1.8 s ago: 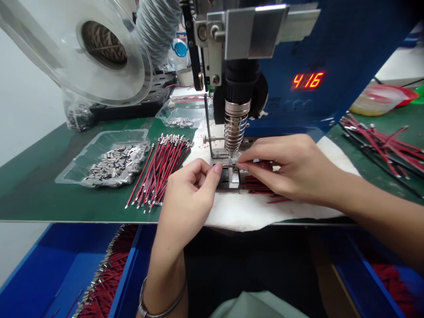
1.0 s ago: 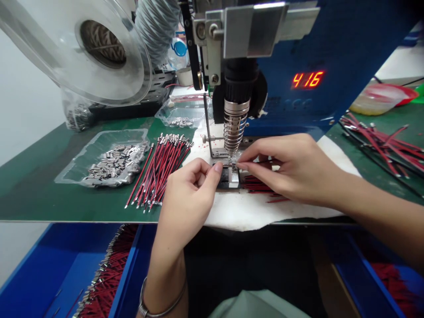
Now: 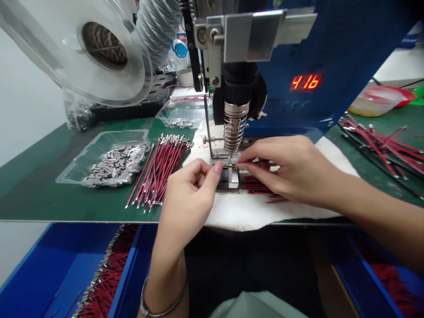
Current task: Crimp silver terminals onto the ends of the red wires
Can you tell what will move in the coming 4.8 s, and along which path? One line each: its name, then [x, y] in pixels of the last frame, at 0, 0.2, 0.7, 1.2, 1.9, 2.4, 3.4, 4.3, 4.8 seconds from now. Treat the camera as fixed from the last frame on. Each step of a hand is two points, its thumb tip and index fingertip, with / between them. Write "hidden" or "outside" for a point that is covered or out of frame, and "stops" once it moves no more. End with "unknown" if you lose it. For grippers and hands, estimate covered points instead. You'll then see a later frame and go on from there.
left hand: [223, 166]/[212, 188] [223, 165]/[212, 186] [223, 167]/[211, 188] [221, 167]/[211, 188] [220, 167]/[211, 189] [220, 167]/[211, 188] [221, 168]/[211, 188] [218, 172]/[209, 193] [219, 182]/[210, 206]

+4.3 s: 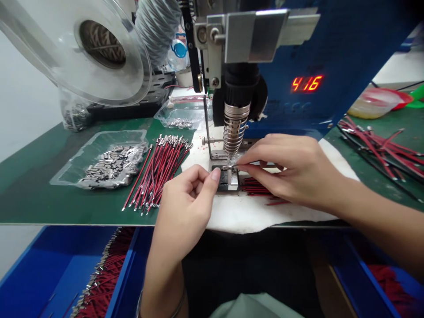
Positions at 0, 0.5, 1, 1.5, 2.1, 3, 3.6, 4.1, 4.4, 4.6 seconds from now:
red wire: [244, 165] [247, 167] [245, 170] [246, 172] [248, 172] [247, 174] [256, 228] [238, 219] [199, 214] [175, 183]
silver terminal: [227, 167] [229, 168] [227, 174] [227, 174] [230, 178] [228, 179] [220, 223] [211, 163] [190, 154] [174, 135]
left hand: [217, 175]/[208, 195] [219, 185]/[209, 209] [219, 188]/[208, 212] [217, 185]/[208, 213] [218, 185]/[209, 211] [218, 187]/[209, 213] [269, 233]/[286, 252] [238, 216]/[248, 247] [193, 209]/[191, 245] [176, 181]/[165, 213]
right hand: [244, 164]/[239, 172] [247, 164]/[242, 176] [246, 168]/[246, 179] [245, 173]/[243, 184] [247, 171]/[245, 185] [246, 172]/[245, 185] [246, 216]/[245, 235] [263, 216]/[265, 227] [258, 225]/[269, 241] [262, 225]/[267, 243]

